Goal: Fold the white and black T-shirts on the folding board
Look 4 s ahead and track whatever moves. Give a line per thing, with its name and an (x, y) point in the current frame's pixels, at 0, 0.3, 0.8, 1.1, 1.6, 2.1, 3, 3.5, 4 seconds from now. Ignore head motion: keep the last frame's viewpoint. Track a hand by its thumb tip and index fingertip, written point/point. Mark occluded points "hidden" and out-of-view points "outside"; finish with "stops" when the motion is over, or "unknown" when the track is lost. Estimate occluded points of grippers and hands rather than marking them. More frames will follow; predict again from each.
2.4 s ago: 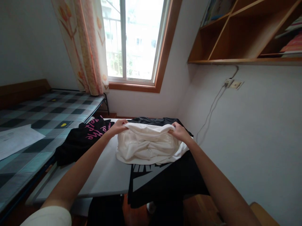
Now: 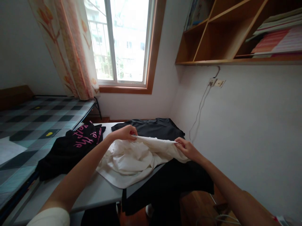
white T-shirt: (138, 156) (137, 160) (138, 161) (138, 160) (137, 160) (134, 156) (130, 141) (134, 141) (137, 141)
left hand: (138, 140)/(136, 141) (142, 143)/(147, 140) (154, 152)/(161, 146) (150, 146)/(154, 143) (148, 134)/(150, 135) (139, 126)/(135, 124) (147, 132)/(142, 132) (149, 131)/(147, 135) (136, 123)/(134, 124)
right hand: (174, 143)/(174, 145) (160, 149)/(157, 149) (175, 159)/(171, 148) (174, 159)/(169, 148) (167, 151)/(170, 152) (139, 134)/(134, 126) (142, 84)/(141, 84) (152, 87)/(151, 88) (157, 86)/(159, 90)

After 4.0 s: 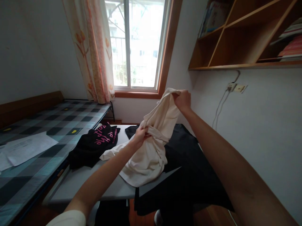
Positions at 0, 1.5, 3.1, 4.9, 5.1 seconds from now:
white T-shirt: (150, 143) (135, 154) (157, 147) (171, 164) (170, 162)
left hand: (150, 126)/(147, 127) (142, 108)/(139, 110) (130, 143)/(131, 143) (147, 140)/(148, 134) (152, 135)/(150, 135)
right hand: (172, 92)/(173, 95) (149, 120)/(151, 116) unknown

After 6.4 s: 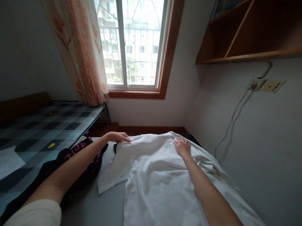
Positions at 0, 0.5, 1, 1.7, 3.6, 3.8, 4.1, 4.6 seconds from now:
white T-shirt: (164, 181) (166, 179) (165, 170) (166, 173) (179, 188) (180, 191) (183, 199) (185, 206)
left hand: (131, 141)/(130, 142) (135, 139)/(134, 136) (133, 122)/(134, 121) (122, 132)/(119, 132) (106, 139)/(105, 136) (118, 154)/(115, 155) (134, 185)/(124, 191) (135, 195)/(129, 197)
right hand: (175, 141)/(176, 138) (183, 138)/(183, 137) (194, 117)/(196, 116) (177, 138)/(178, 133) (211, 156)/(212, 160) unknown

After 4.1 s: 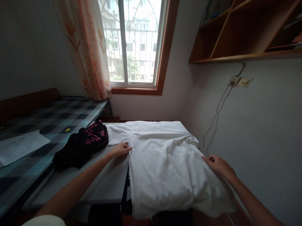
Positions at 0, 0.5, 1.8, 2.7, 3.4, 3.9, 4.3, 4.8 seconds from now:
white T-shirt: (168, 160) (170, 166) (176, 179) (169, 177) (161, 163) stops
black T-shirt with pink lettering: (82, 145) (82, 145) (82, 145) (82, 145) (82, 145) (82, 145) (83, 130) (130, 119)
left hand: (134, 149)/(127, 154) (134, 153)/(130, 156) (136, 163)/(134, 165) (123, 194)/(119, 181) (137, 167)/(139, 157) (107, 146)/(105, 135) (78, 114)/(73, 113) (133, 104)/(131, 94)
right hand: (202, 156)/(209, 163) (215, 166)/(216, 171) (241, 186)/(235, 179) outside (180, 155)/(181, 148) (183, 158)/(184, 152) stops

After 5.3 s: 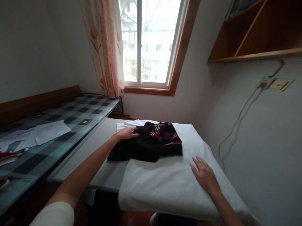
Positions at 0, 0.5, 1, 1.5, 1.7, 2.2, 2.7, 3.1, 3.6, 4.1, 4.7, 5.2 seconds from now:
black T-shirt with pink lettering: (147, 142) (149, 142) (153, 154) (149, 152) (150, 155) (165, 155) (162, 157) (158, 162) (154, 145) (165, 163) (160, 155) (162, 160)
left hand: (138, 135)/(138, 130) (138, 132)/(136, 132) (156, 162)/(160, 162) (139, 139)/(139, 136) (161, 156)/(164, 154) (156, 147)/(157, 140) (155, 122)/(156, 119) (147, 134)/(149, 133) (129, 111)/(131, 110) (139, 143)/(137, 145) (132, 134)/(132, 134) (128, 134)/(128, 133)
right hand: (192, 165)/(192, 158) (193, 165)/(192, 159) (180, 161)/(180, 152) (153, 154)/(153, 155) (165, 144)/(160, 144) (226, 164)/(227, 164) (243, 181)/(225, 189) (168, 136)/(173, 130) (207, 127)/(207, 127) (203, 147)/(204, 145) (181, 127)/(180, 125) (180, 150)/(176, 149)

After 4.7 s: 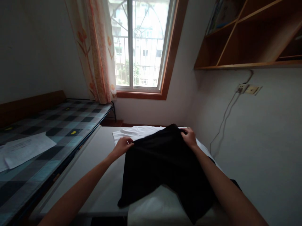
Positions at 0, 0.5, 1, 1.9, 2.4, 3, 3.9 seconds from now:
black T-shirt with pink lettering: (168, 164) (169, 170) (167, 171) (176, 174) (174, 172) (167, 168) (172, 141)
left hand: (134, 144)/(133, 144) (128, 143)/(127, 142) (131, 147)/(130, 143) (141, 158)/(143, 151) (137, 154)/(139, 154) (154, 133)/(151, 116) (135, 100)/(129, 101)
right hand: (181, 132)/(179, 129) (184, 156)/(180, 156) (171, 148)/(169, 143) (212, 171)/(199, 157) unknown

